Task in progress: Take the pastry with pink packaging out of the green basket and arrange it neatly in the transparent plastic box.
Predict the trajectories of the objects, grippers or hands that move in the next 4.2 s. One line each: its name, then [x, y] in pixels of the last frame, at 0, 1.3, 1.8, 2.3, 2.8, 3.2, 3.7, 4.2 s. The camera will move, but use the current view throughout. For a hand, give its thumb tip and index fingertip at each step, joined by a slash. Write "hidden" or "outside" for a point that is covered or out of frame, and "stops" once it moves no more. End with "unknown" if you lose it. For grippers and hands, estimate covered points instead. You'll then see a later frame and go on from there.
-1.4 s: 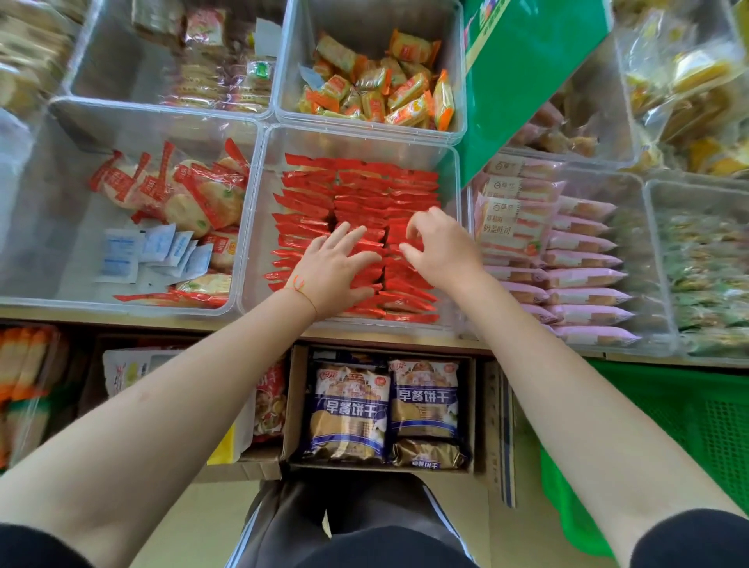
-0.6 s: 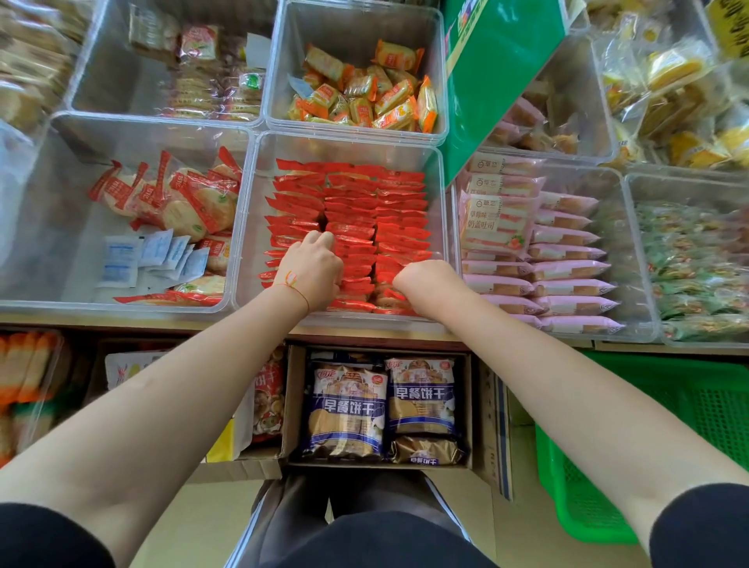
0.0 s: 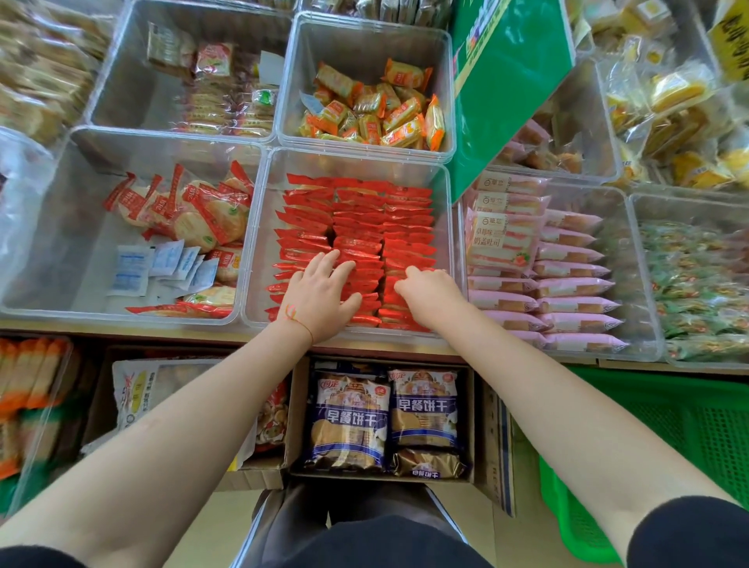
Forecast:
left hand: [359, 291]/[350, 259] [352, 290]/[349, 261] [353, 291]/[350, 261] [354, 290]/[349, 257] [354, 290]/[348, 252] [346, 287]/[337, 245] [357, 307]/[350, 319] [358, 293]/[355, 273]
right hand: [417, 294]/[407, 293] [397, 280]/[399, 257] [387, 254]/[395, 232] [368, 254]/[393, 225] [376, 222]/[406, 197] [345, 273]/[355, 233] [401, 314]/[403, 309] [405, 280]/[402, 265]

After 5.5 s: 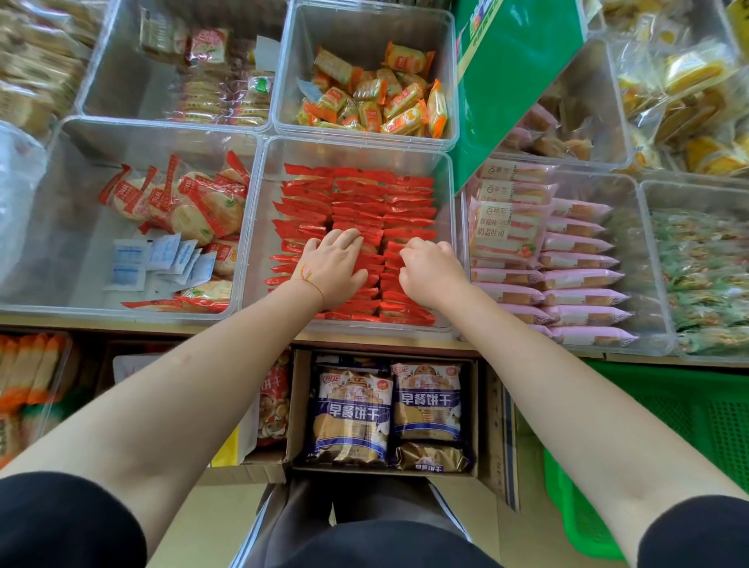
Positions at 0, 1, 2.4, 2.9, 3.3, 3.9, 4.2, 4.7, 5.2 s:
left hand: [365, 265]/[358, 232] [372, 235]/[365, 202] [327, 207]/[319, 176] [315, 292]/[322, 221] [303, 298]/[300, 283] [280, 273]/[287, 278] [291, 298]/[286, 303] [325, 273]/[322, 261] [342, 282]/[345, 240]
right hand: [404, 260]/[404, 257] [393, 234]/[411, 203] [339, 217]/[359, 186] [335, 289]/[344, 214] [341, 291]/[355, 283] [356, 285]/[355, 290] [353, 312]/[357, 311] [384, 268]/[391, 251] [375, 271]/[390, 231]

